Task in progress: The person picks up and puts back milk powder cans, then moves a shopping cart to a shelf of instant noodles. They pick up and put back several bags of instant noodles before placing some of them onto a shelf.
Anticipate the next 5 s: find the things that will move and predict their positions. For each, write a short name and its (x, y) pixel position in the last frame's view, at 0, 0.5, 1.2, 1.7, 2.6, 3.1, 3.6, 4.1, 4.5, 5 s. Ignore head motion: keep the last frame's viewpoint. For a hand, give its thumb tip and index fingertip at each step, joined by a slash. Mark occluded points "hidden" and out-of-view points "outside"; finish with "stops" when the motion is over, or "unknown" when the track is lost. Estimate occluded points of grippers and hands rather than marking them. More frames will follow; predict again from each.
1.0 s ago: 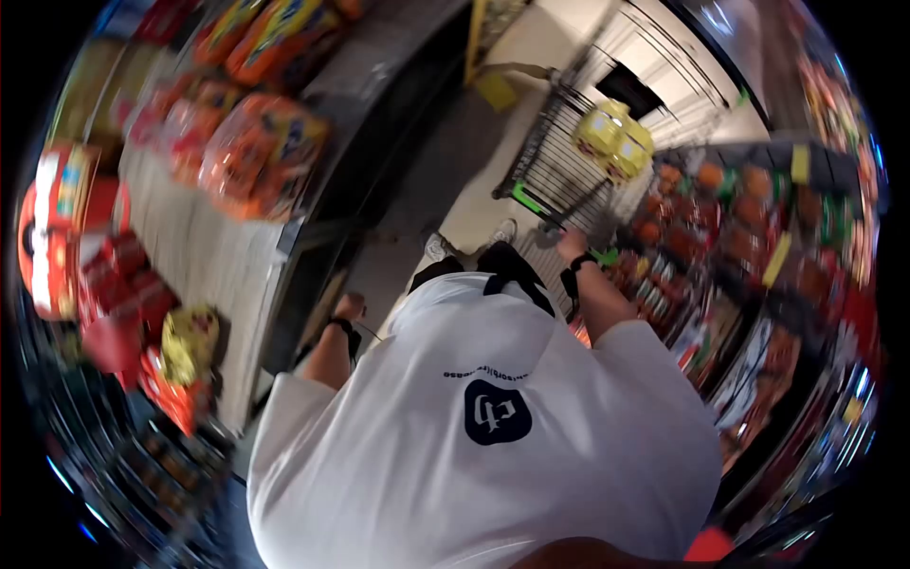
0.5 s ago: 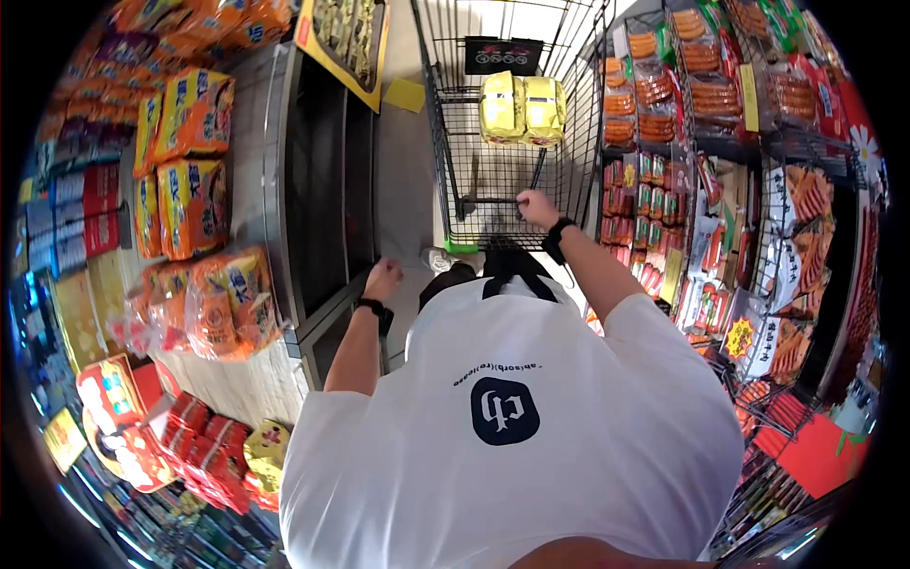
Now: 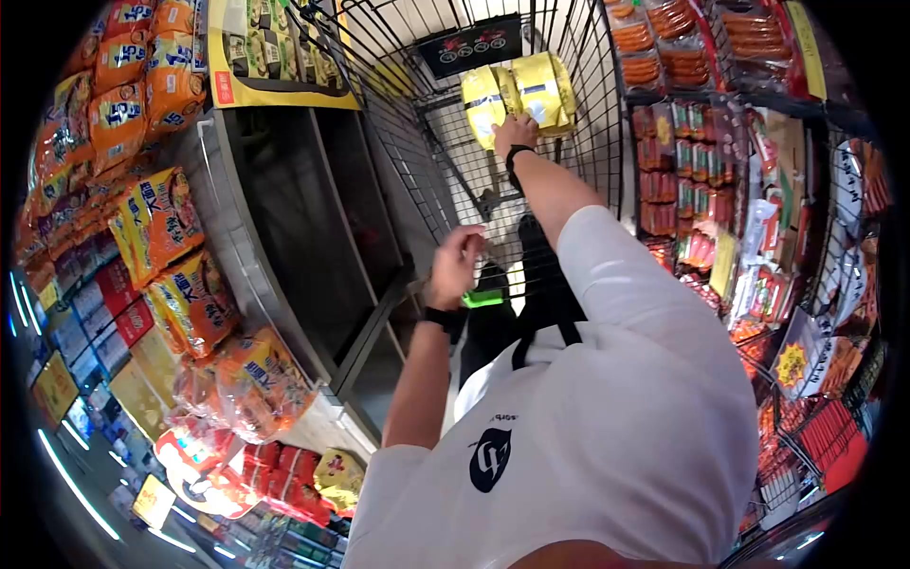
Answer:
yellow instant noodle multipack: (489, 104) (486, 235) (385, 489) (394, 493) (309, 449) stops
yellow instant noodle multipack: (543, 92) (543, 92) (543, 92) (543, 92) (543, 92) (543, 92) (543, 92) (543, 78) (511, 134) (344, 374)
left hand: (473, 237)/(479, 230) (449, 285)/(437, 262) (399, 439)/(316, 441) (403, 490)/(364, 494) (334, 461)/(325, 468) (348, 455)/(343, 453) (436, 274)/(432, 260) (502, 186)/(499, 178) (503, 185)/(453, 151) (362, 355)/(302, 325)
right hand: (493, 124)/(510, 118) (523, 193)/(537, 183) (408, 494)/(395, 477) (394, 466)/(375, 444) (314, 444)/(293, 436) (394, 373)/(390, 371) (547, 164)/(550, 157) (539, 104)/(550, 102) (493, 162)/(501, 162) (350, 349)/(332, 305)

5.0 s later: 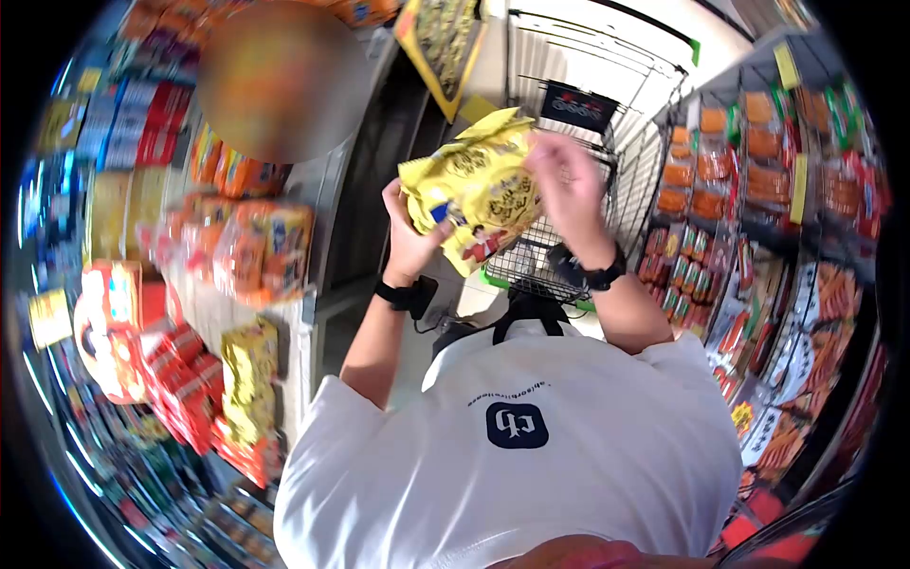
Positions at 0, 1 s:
yellow instant noodle multipack: (476, 189) (270, 339)
left hand: (448, 221)/(413, 177) (286, 389)/(246, 381)
right hand: (516, 161)/(518, 138) (298, 343)/(274, 311)

